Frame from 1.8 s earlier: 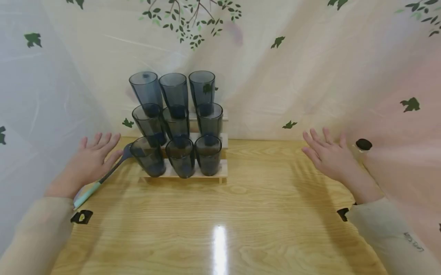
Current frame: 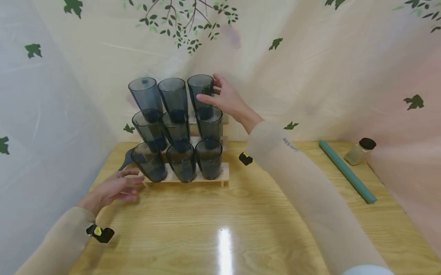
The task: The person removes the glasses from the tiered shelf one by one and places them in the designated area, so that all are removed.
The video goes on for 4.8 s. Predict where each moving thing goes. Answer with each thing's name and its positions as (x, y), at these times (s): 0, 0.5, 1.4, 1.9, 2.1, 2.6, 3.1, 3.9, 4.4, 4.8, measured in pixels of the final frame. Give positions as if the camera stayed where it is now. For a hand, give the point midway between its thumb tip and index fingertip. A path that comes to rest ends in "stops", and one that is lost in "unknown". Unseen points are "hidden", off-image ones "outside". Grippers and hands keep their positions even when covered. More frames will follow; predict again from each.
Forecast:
smoky blue glass tumbler: (201, 93) (202, 94) (201, 93) (200, 93) (203, 91) (228, 85) (278, 97) (309, 133) (305, 138) (304, 140)
right hand: (207, 84) (206, 85) (202, 86) (203, 86) (207, 82) (231, 79) (283, 92) (313, 126) (310, 132) (310, 133)

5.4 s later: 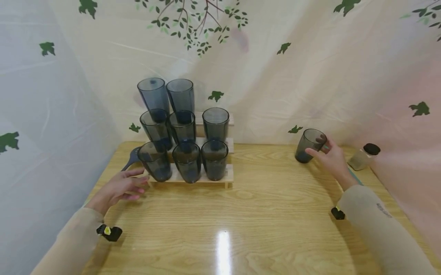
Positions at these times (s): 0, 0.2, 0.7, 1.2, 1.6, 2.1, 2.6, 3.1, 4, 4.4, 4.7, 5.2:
smoky blue glass tumbler: (181, 98) (181, 98) (181, 98) (181, 98) (181, 98) (181, 98) (181, 98) (180, 98) (180, 98) (182, 97) (193, 91) (241, 81)
right hand: (315, 141) (316, 141) (319, 138) (306, 117) (257, 94) (204, 80) (182, 86) (178, 88) (179, 88) (179, 85) (192, 76) (242, 67)

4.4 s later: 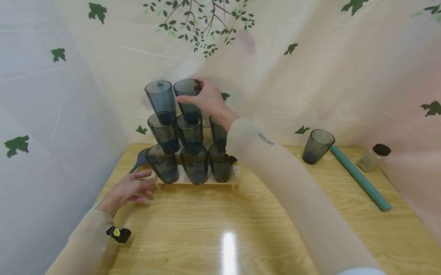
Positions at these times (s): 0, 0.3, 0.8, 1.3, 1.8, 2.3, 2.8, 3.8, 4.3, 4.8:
smoky blue glass tumbler: (189, 99) (200, 92) (249, 82) (283, 101) (297, 126) (290, 140) (289, 142) (287, 147) (287, 147) (291, 144)
right hand: (186, 87) (198, 78) (249, 68) (284, 89) (297, 117) (290, 131) (290, 134) (286, 141) (289, 140) (289, 123)

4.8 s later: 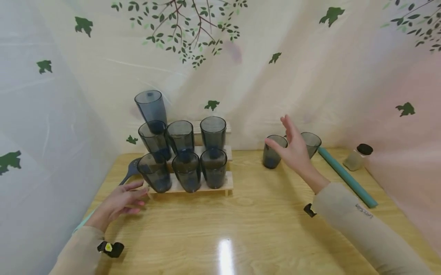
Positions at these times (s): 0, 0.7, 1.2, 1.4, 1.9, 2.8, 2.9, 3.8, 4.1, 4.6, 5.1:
smoky blue glass tumbler: (152, 110) (152, 110) (152, 110) (152, 110) (151, 110) (151, 110) (152, 109) (155, 103) (171, 95) (225, 91) (253, 116)
right hand: (276, 128) (208, 99) (175, 96) (165, 97) (157, 102) (153, 105) (153, 105) (158, 97) (174, 89) (228, 88) (255, 114)

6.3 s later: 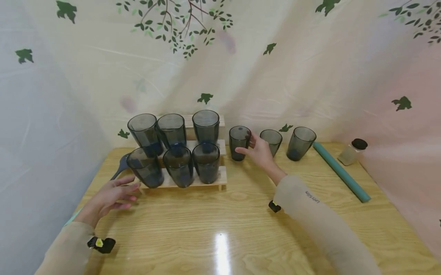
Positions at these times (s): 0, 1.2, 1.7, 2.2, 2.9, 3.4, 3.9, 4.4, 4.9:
right hand: (243, 138) (244, 140) (242, 120) (208, 111) (205, 120) (206, 120) (206, 120) (205, 119) (215, 109)

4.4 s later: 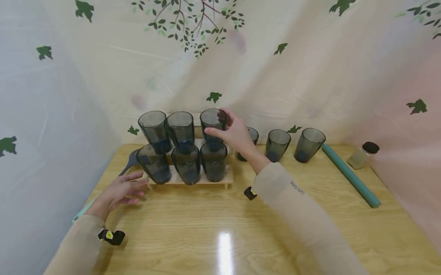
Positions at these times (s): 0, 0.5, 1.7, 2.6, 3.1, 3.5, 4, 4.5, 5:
smoky blue glass tumbler: (214, 126) (223, 119) (312, 154) (318, 164) stops
right hand: (214, 118) (224, 108) (315, 142) (323, 154) (327, 156) (326, 157) (326, 157) (327, 152) (277, 128)

